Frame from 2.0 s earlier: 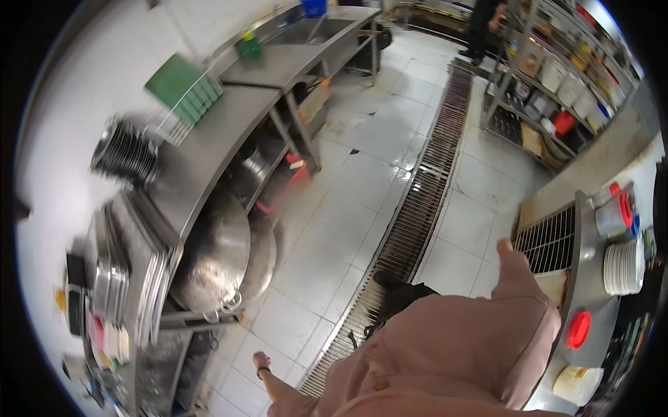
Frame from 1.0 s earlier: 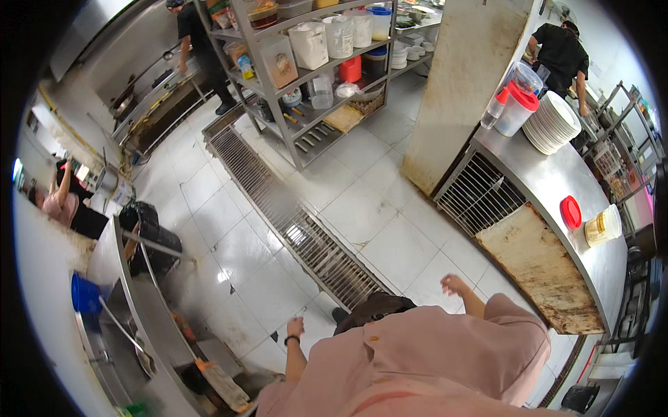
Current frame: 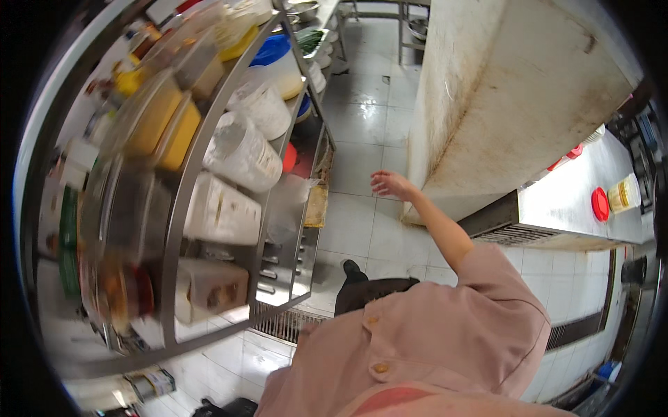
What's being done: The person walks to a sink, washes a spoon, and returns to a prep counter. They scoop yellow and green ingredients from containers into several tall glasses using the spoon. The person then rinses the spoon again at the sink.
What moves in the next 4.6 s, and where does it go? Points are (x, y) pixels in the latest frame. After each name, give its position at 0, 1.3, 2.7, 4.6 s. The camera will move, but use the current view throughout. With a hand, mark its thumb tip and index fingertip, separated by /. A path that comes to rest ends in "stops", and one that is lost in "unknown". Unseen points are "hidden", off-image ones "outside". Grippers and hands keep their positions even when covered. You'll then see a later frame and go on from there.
left hand: (320, 324)/(319, 327) outside (356, 13)/(358, 17) (467, 400)/(469, 399)
right hand: (375, 177)/(370, 177) (432, 77)/(430, 81) (356, 19)/(357, 22) (313, 393)/(312, 391)

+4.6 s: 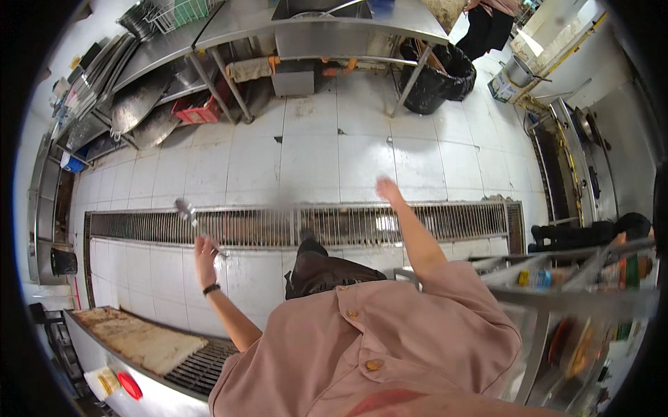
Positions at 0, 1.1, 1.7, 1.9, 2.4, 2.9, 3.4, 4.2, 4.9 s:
metal spoon: (195, 223) outside outside outside outside outside stops
yellow sponge: hidden outside outside outside outside outside (311, 0) outside outside
left hand: (205, 240)/(203, 237) outside/(285, 1) outside outside outside outside (306, 1)/(307, 2) outside outside
right hand: (376, 187)/(377, 187) outside outside outside outside outside outside outside outside

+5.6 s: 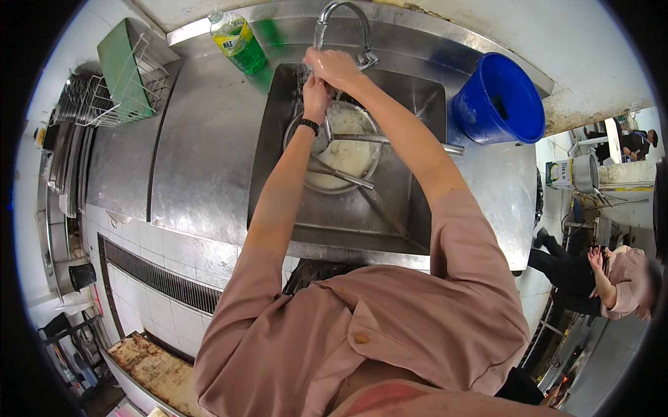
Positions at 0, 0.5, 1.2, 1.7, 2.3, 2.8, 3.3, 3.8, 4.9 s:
metal spoon: (325, 113) (316, 58) (190, 332) (125, 308) (121, 252) (80, 221) (54, 194) (50, 156) (53, 178)
clear tub of yellow cubes: hidden hidden hidden hidden (50, 168) (50, 168) (50, 168) (53, 162) (55, 186)
clear round plastic lid: hidden hidden hidden hidden (47, 168) (47, 168) (47, 168) (50, 160) (53, 186)
metal faucet handle: (367, 62) (359, 51) (227, 151) hidden hidden hidden hidden hidden hidden
left hand: (318, 72)/(326, 76) (310, 67)/(313, 49) (195, 332)/(195, 332) (119, 310)/(121, 308) (144, 345)/(147, 345) (82, 297)/(83, 294) (96, 280)/(98, 282) (62, 207)/(64, 205) (55, 180)/(56, 177)
right hand: (313, 64)/(312, 57) (362, 52)/(362, 51) (181, 172)/(177, 162) (128, 307)/(131, 306) (123, 257)/(126, 256) (88, 253)/(90, 252) (56, 200)/(58, 199) (52, 161)/(55, 161) (54, 185)/(55, 181)

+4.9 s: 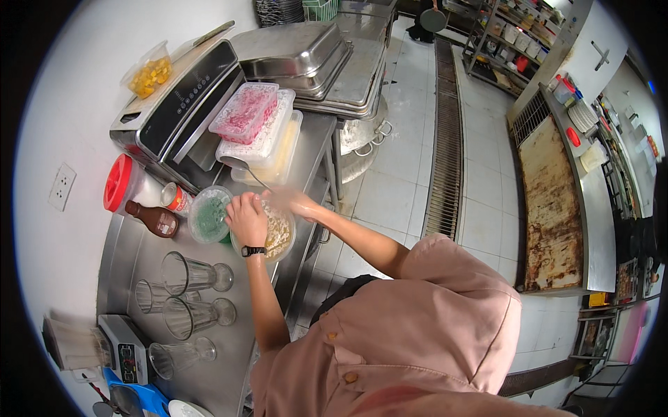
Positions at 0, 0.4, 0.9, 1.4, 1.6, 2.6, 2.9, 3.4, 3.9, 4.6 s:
metal spoon: (252, 175) (257, 167) (274, 160) (274, 163) (269, 166) (280, 168) (281, 165) stops
left hand: (257, 199)/(251, 198) (266, 193)/(263, 193) (268, 187)/(267, 187) (272, 178)/(271, 183) (273, 180)/(272, 182) (260, 187)/(255, 189) (257, 184)/(254, 187) (267, 180)/(264, 184) (268, 181)/(265, 181) (266, 187)/(255, 194)
right hand: (268, 202)/(261, 198) (272, 195)/(271, 190) (280, 200)/(275, 189) (284, 185)/(280, 190) (280, 192)/(280, 195) (286, 192)/(282, 196) (287, 188)/(282, 194) (291, 186)/(285, 191) (291, 187)/(285, 191) (289, 196)/(287, 189)

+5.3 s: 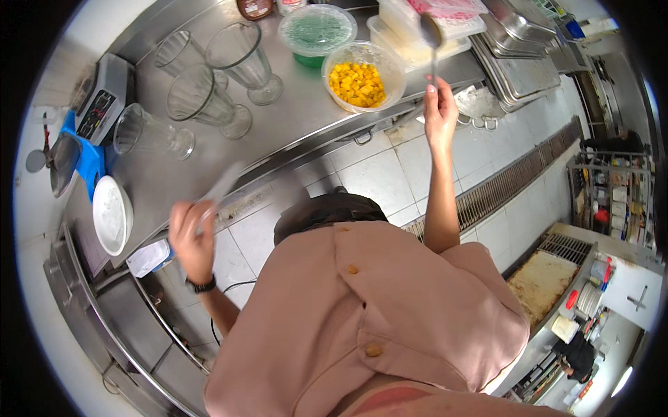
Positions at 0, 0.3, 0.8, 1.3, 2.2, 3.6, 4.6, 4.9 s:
metal spoon: (434, 54) (392, 67) (343, 109) (331, 117) (338, 86) (231, 70) (338, 110) (279, 57)
clear tub of yellow cubes: (361, 80) (361, 80) (330, 95) (307, 107) (307, 109) (308, 112) (309, 106) (309, 105)
clear round plastic lid: (220, 188) (172, 197) stops
left hand: (211, 210)/(210, 204) (190, 210)/(179, 198) (309, 103)/(295, 84) (261, 115)/(263, 95) (326, 145)/(259, 106) (328, 147)/(265, 110) unknown
right hand: (427, 85)/(427, 78) (418, 83)/(416, 73) (361, 114)/(356, 108) (363, 119)/(352, 113) (368, 89)/(362, 78) (293, 80)/(283, 66) (375, 113)/(363, 108) (345, 60)/(321, 47)

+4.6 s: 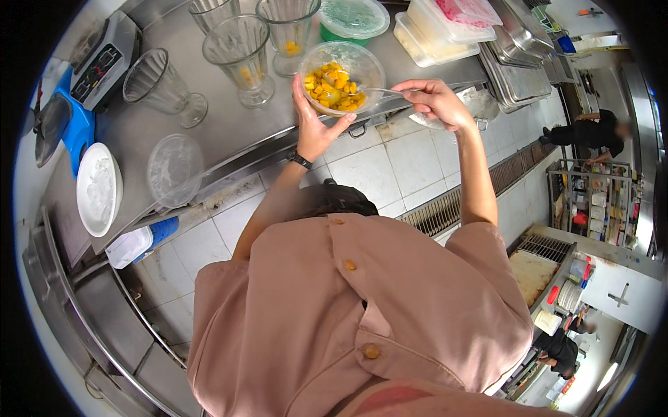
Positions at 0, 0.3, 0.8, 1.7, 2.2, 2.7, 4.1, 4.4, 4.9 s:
metal spoon: (371, 90) (347, 23) (351, 56) (356, 99) (371, 50) outside (374, 38) (385, 36) (387, 13)
clear round plastic lid: (175, 170) (175, 170) (175, 170) (175, 170) (175, 170) (175, 170) (327, 78) (329, 74) (340, 86)
right hand: (407, 95)/(394, 90) (416, 39)/(389, 24) (251, 13)/(234, 4) (376, 98)/(369, 91) (420, 52)/(407, 51) outside (366, 60)/(374, 60) (370, 60)/(377, 61) (366, 26)/(379, 29)

